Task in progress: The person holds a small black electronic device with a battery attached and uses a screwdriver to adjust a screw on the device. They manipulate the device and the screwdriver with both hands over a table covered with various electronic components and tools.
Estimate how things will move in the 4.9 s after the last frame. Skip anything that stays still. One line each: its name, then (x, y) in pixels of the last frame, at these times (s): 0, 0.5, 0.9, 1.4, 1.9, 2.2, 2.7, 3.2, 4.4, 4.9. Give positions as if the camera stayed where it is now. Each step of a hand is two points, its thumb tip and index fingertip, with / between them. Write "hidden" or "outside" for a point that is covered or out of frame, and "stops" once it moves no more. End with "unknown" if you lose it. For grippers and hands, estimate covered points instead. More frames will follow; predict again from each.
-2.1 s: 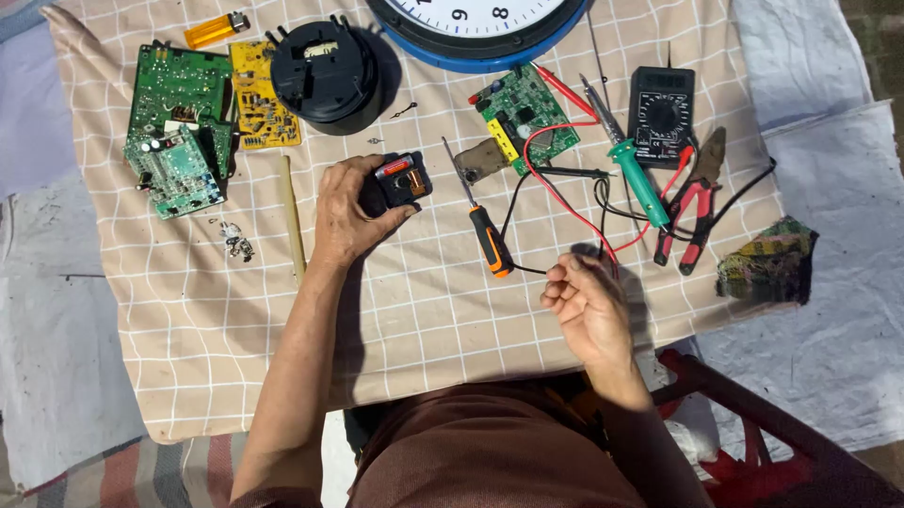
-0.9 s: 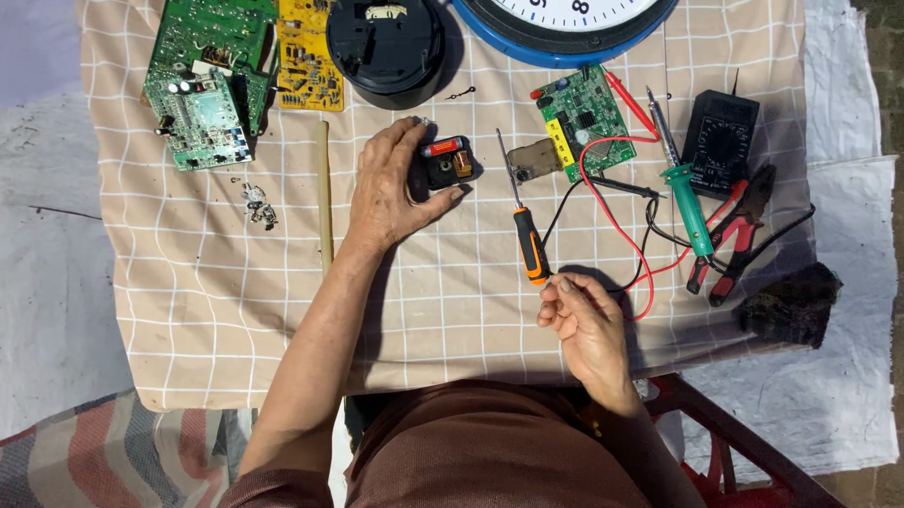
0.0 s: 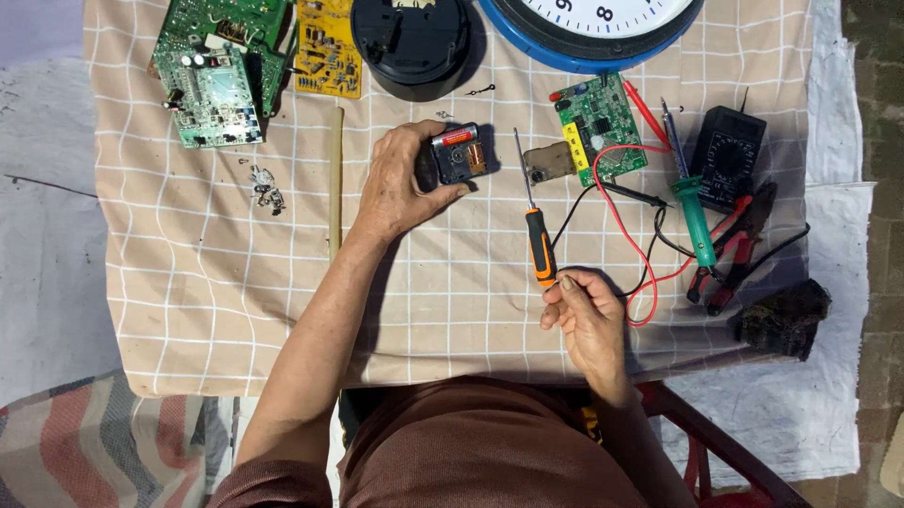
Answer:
black clock movement with red battery: (459, 154) (460, 156) (469, 169) (469, 169) (476, 163) (478, 164) (475, 166) (470, 159) stops
small copper coil: (476, 155) (477, 158) (484, 174) (482, 175) (493, 171) (496, 171) (491, 174) (486, 165) stops
left hand: (466, 194)/(445, 127) (468, 197)/(443, 127) (468, 207)/(458, 138) (467, 206)/(456, 140) (472, 202)/(466, 135) (480, 202)/(470, 134) (476, 203)/(461, 136) (411, 128)/(399, 100) unknown
right hand: (565, 280)/(561, 274) (564, 279)/(561, 274) (564, 280)/(561, 274) (531, 279)/(556, 264) (542, 282)/(556, 268) (583, 290)/(587, 280) (635, 290)/(638, 283) (634, 299)/(638, 290) (531, 281)/(529, 272) (530, 296)/(529, 287)

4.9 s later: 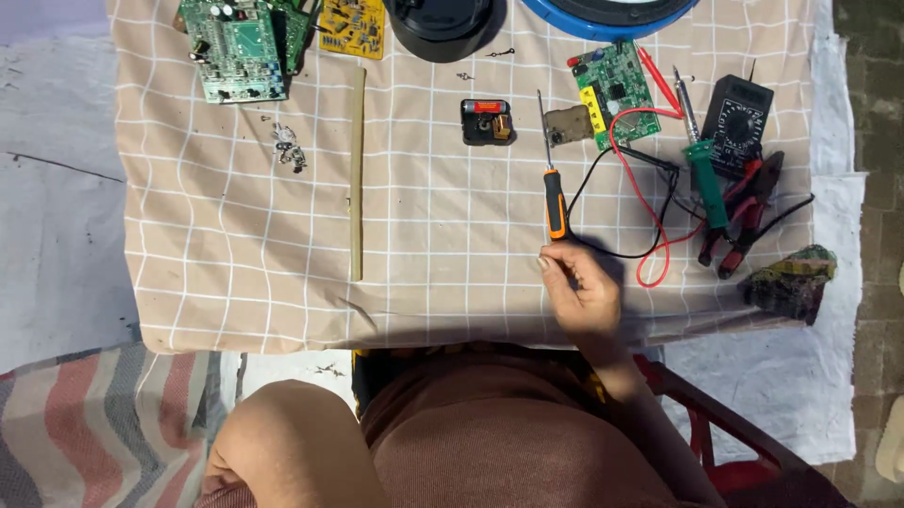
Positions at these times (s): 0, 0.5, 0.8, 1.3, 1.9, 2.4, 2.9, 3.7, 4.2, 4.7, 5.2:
right hand: (544, 259)/(543, 250) (561, 285)/(561, 274) (569, 292)/(570, 281) (565, 275)/(565, 265) (519, 132)/(524, 117) (533, 125)/(536, 108) (511, 134)/(520, 109) (513, 132)/(525, 104) (506, 142)/(516, 107) (508, 142)/(519, 108) (502, 146)/(511, 116)

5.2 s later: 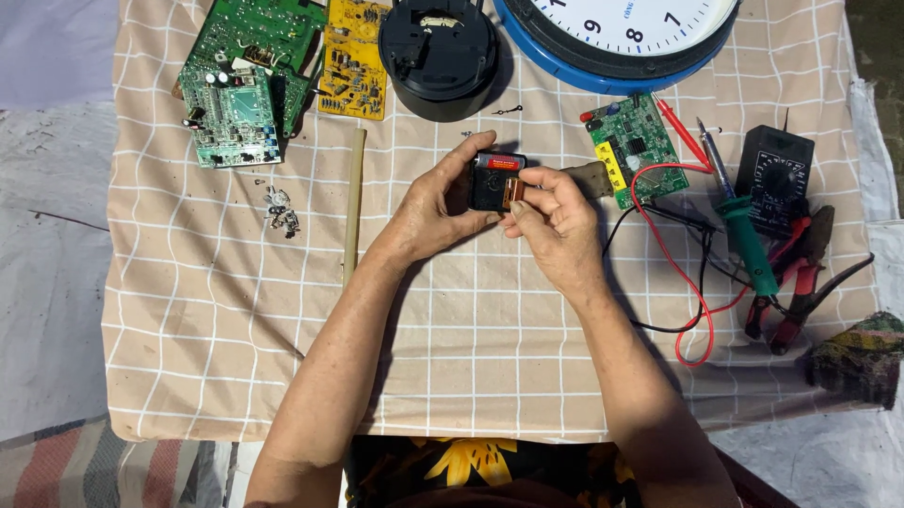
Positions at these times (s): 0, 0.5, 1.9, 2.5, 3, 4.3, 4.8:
right hand: (513, 205)/(522, 174) (515, 201)/(520, 171) (518, 200)/(523, 171) (516, 202)/(521, 174) (520, 199)/(526, 172) (528, 196)/(537, 165) (531, 196)/(540, 164)

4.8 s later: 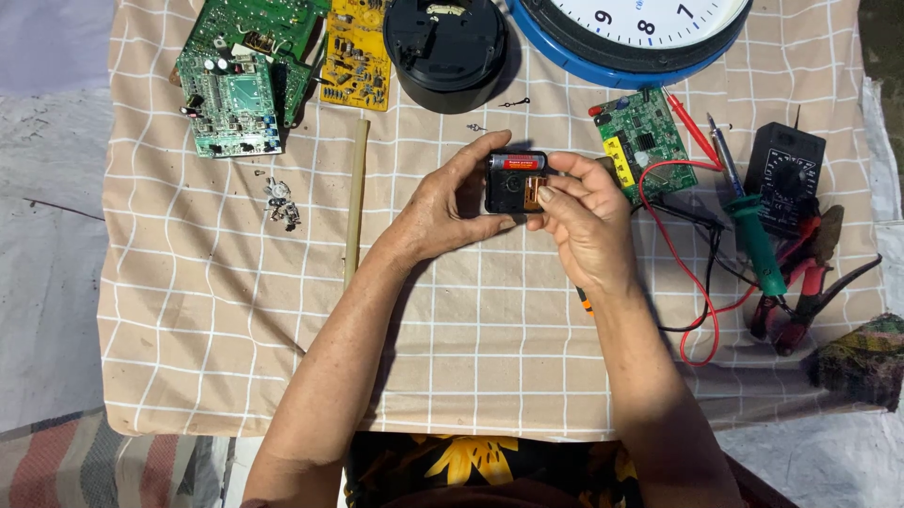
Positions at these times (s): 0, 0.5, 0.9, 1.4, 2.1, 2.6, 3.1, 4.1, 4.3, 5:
black clock movement with red battery: (516, 182) (507, 172) (503, 167) (507, 169) (512, 173) (521, 180) stops
small copper coil: (534, 192) (528, 178) (525, 171) (528, 173) (533, 177) (539, 181) stops
left hand: (513, 225)/(509, 133) (510, 214)/(498, 134) (509, 207)/(492, 130) (513, 210)/(497, 132) (517, 215)/(502, 138) (525, 219)/(517, 144) (527, 222)/(519, 147) (528, 223)/(520, 146) (527, 223)/(524, 149) (525, 224)/(527, 150)
right hand: (539, 191)/(548, 158) (548, 183)/(558, 160) (546, 188)/(552, 171) (533, 191)/(545, 170) (528, 191)/(549, 174) (532, 191)/(554, 177) (539, 187)/(559, 179) (532, 190)/(558, 170) stops

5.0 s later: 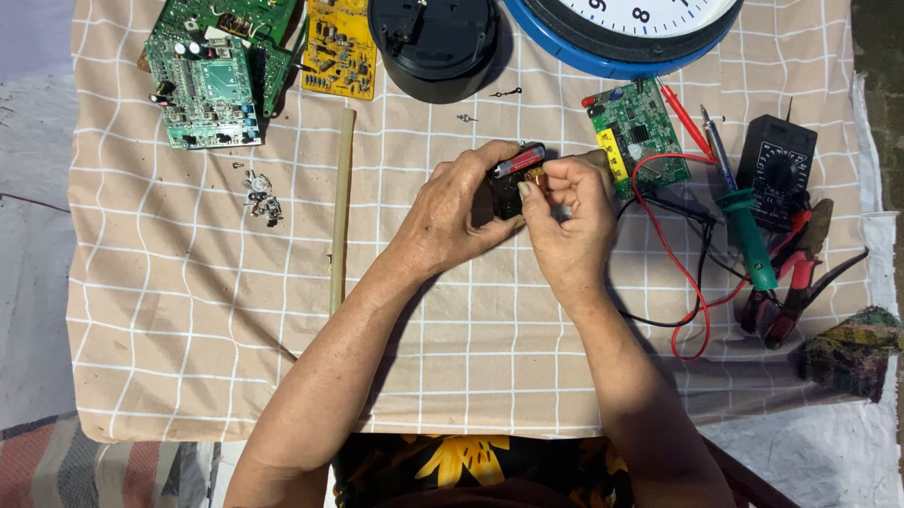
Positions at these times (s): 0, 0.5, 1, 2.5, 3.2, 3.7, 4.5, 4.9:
black clock movement with red battery: (517, 179) (517, 179) (518, 180) (515, 180) (476, 139) (475, 134) (472, 135) (461, 129)
small copper coil: (535, 178) (535, 177) (538, 178) (539, 177) (553, 178) (513, 191) (504, 185) (499, 195)
orange and black screwdriver: hidden hidden hidden hidden (555, 238) (587, 244) (592, 230) (592, 230)
left hand: (518, 220)/(521, 143) (521, 219)/(521, 143) (521, 220)/(521, 143) (519, 221)/(518, 142) (492, 184)/(467, 104) (488, 174)/(449, 93) (496, 180)/(452, 95) (484, 167)/(433, 93)
right hand: (530, 183)/(554, 165) (531, 183)/(551, 171) (527, 187)/(551, 162) (538, 182)/(554, 169) (560, 172)/(568, 160) (519, 195)/(522, 179) (525, 191)/(528, 162) (494, 199)/(497, 173)

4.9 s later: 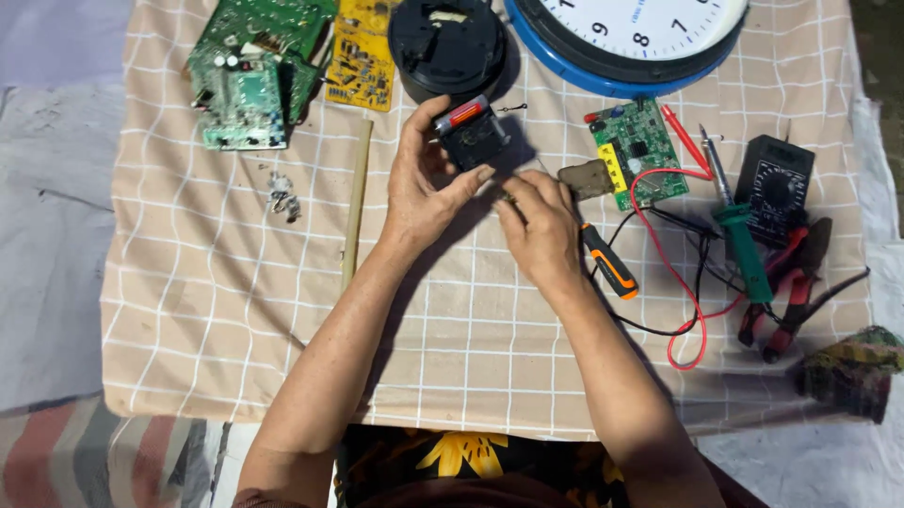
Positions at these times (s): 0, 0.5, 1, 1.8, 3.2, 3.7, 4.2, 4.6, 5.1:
black clock movement with red battery: (470, 133) (450, 118) (458, 179) (482, 220) (487, 200) (476, 209) (468, 182) (494, 202) (485, 188)
small copper coil: (506, 198) (530, 185) (521, 193) (523, 182) hidden hidden (515, 188) (524, 183) (537, 177)
left hand: (490, 168)/(446, 99) (478, 169)/(422, 88) (485, 226)/(445, 146) (455, 264)/(426, 183) (447, 216)/(451, 142) (462, 245)/(465, 163) (471, 224)/(455, 149) (495, 239)/(479, 164) (501, 231)/(478, 155)
right hand: (501, 202)/(504, 177) (522, 187)/(529, 170) (515, 204)/(518, 178) (480, 270)/(489, 185) (479, 242)/(506, 171) (472, 251)/(492, 175) (518, 204)/(534, 186) (532, 192)/(532, 181) (537, 186)/(545, 182)

